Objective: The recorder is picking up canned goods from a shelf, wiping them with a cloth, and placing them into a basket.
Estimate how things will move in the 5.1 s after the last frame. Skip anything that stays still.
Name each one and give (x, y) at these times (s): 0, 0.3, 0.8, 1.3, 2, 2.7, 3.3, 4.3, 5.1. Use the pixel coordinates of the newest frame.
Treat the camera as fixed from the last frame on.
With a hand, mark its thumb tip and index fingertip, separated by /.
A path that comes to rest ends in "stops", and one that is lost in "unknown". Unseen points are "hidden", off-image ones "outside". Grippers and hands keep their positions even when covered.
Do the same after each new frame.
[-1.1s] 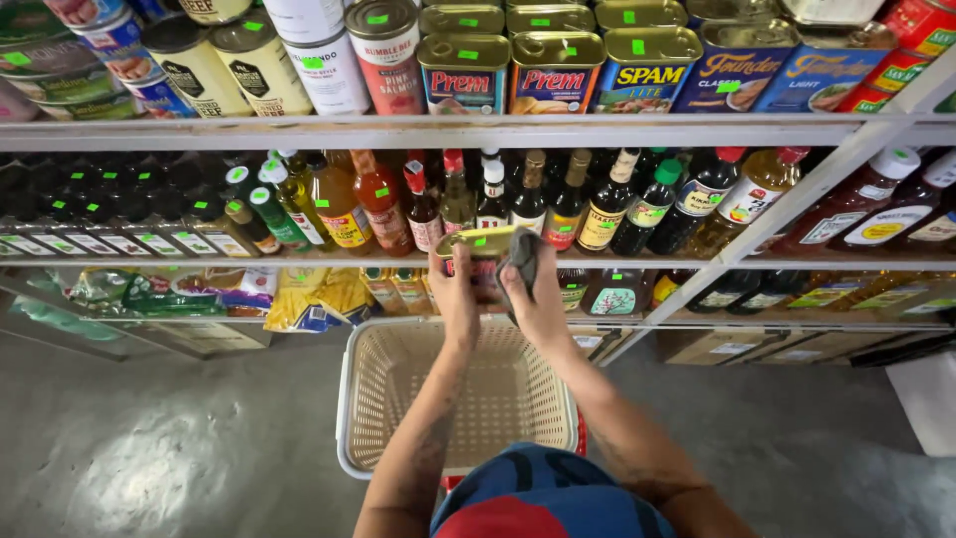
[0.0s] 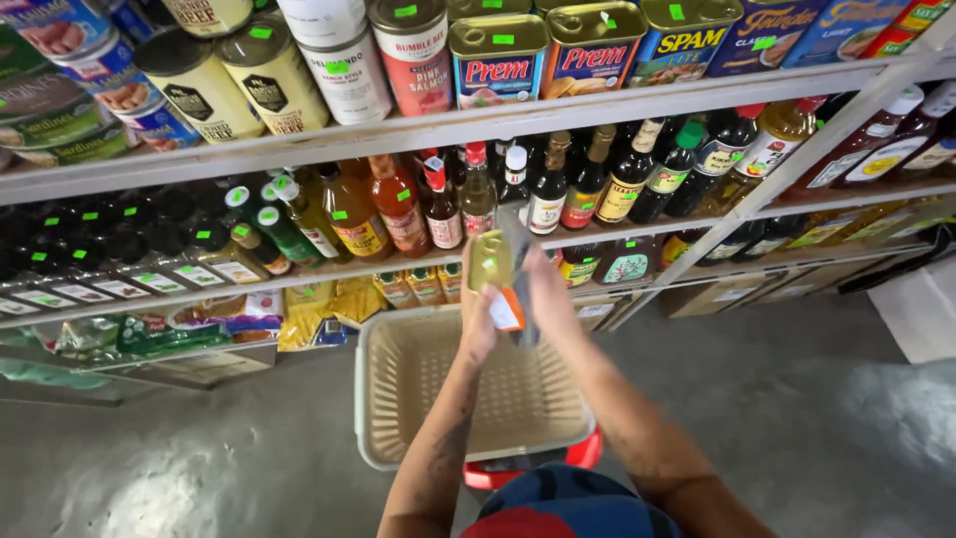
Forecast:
orange Prem can with gold lid: (490, 272) (507, 265) (638, 264) (673, 268) (608, 258) outside outside outside outside
gray cloth: (518, 254) (539, 263) (675, 254) (711, 247) (653, 235) outside hidden hidden hidden
left hand: (493, 288)/(477, 231) (511, 267)/(497, 236) (607, 256)/(600, 277) (686, 261)/(654, 258) (583, 251)/(561, 235) outside outside outside outside
right hand: (526, 248)/(515, 240) (529, 266)/(524, 240) (655, 241)/(647, 251) (699, 243)/(686, 240) (652, 224)/(647, 201) outside outside outside outside

